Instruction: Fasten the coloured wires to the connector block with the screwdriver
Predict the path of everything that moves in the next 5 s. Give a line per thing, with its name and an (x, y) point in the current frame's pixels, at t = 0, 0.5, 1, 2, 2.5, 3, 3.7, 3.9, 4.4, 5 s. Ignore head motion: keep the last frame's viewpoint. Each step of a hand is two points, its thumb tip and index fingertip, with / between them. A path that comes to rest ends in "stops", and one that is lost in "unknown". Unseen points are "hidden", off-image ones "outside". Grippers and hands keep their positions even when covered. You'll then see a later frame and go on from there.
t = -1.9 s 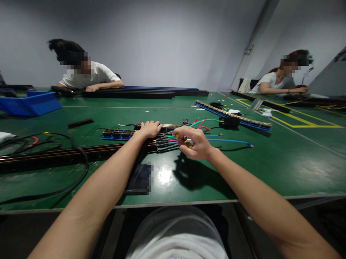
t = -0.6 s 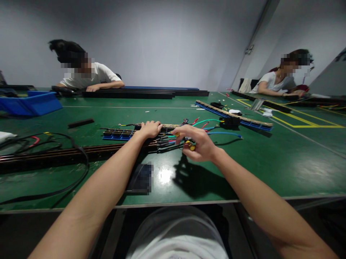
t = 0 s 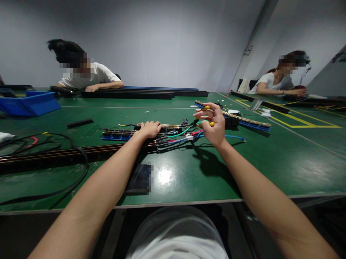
yellow-handled pliers: (202, 118) (194, 126) (195, 124) (178, 137) (186, 127) (178, 136) (197, 120) (190, 127) (197, 120) (211, 113)
right hand: (202, 122)/(204, 106) (196, 131)/(188, 119) (194, 131)/(190, 117) (179, 138)/(171, 130) (185, 131)/(185, 117) (183, 137)/(171, 133) (197, 125)/(194, 111) (194, 131)/(184, 120) (196, 125)/(193, 113) (212, 114)/(213, 101)

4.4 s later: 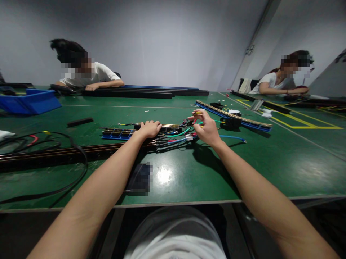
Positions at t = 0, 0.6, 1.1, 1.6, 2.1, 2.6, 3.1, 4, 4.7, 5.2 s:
yellow-handled pliers: (197, 121) (211, 114) (193, 125) (191, 126) (203, 119) (197, 124) (203, 121) (172, 151) (193, 130) (185, 140)
right hand: (196, 125)/(192, 113) (212, 115)/(213, 102) (197, 131)/(187, 119) (196, 131)/(186, 119) (201, 117)/(206, 102) (193, 123)/(194, 114) (205, 117)/(205, 107) (173, 159)/(160, 153) (190, 134)/(190, 114) (183, 145)/(173, 132)

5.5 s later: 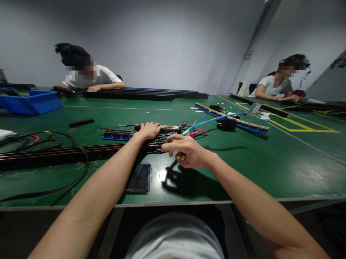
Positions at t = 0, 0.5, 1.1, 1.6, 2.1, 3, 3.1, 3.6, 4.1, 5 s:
yellow-handled pliers: (177, 151) (196, 133) (190, 133) (177, 138) (171, 144) (172, 142) (171, 142) (200, 119) (187, 130) (199, 121)
right hand: (180, 154)/(161, 151) (191, 137)/(192, 120) (183, 135)/(195, 118) (170, 140)/(173, 125) (176, 146)/(162, 139) (177, 143)/(164, 141) (177, 143)/(163, 141) (199, 123)/(200, 111) (191, 135)/(181, 126) (199, 126)/(199, 111)

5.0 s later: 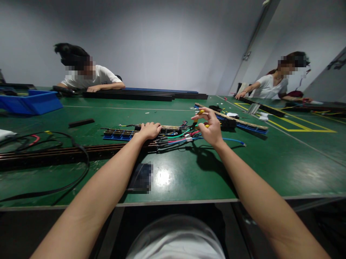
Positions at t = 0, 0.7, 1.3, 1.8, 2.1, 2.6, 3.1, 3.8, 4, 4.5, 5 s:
yellow-handled pliers: (200, 120) (190, 128) (198, 121) (181, 140) (174, 145) (195, 126) (181, 142) (193, 131) (187, 131) (172, 143) (185, 129)
right hand: (200, 125)/(199, 111) (194, 133)/(184, 122) (199, 123)/(198, 112) (184, 143)/(171, 138) (176, 150)/(162, 140) (190, 128)/(192, 112) (181, 146)/(169, 136) (191, 137)/(189, 118) (186, 134)/(186, 120) (177, 145)/(163, 143) (183, 131)/(184, 120)

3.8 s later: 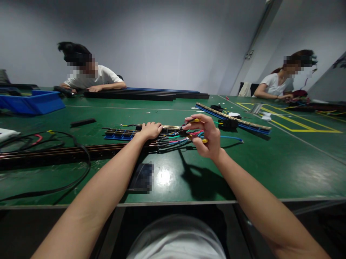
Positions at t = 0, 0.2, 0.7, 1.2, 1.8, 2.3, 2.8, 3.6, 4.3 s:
yellow-handled pliers: (195, 132) (189, 131) (173, 143) (187, 130) (174, 141) (198, 122) (194, 125) (202, 119) (196, 127)
right hand: (193, 138)/(191, 118) (188, 135)/(187, 120) (178, 145)/(165, 144) (185, 131)/(186, 120) (179, 143)/(166, 142) (195, 126)/(197, 113) (197, 129)/(189, 119) (201, 121)/(203, 109) (194, 127)/(192, 120)

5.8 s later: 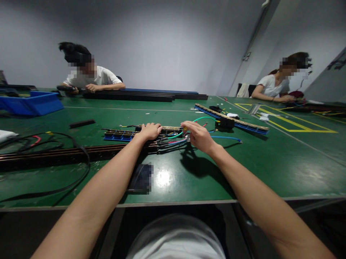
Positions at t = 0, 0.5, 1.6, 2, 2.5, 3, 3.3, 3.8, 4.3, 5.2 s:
yellow-handled pliers: (187, 132) (196, 124) (198, 123) (182, 142) (195, 125) (186, 133) (178, 148) (191, 137) (188, 128) (173, 142)
right hand: (192, 134)/(180, 127) (196, 129)/(194, 113) (198, 120)/(200, 111) (182, 144)/(172, 138) (191, 128)/(192, 113) (184, 138)/(177, 125) (182, 152)/(164, 148) (189, 140)/(182, 126) (193, 125)/(191, 118) (171, 144)/(164, 139)

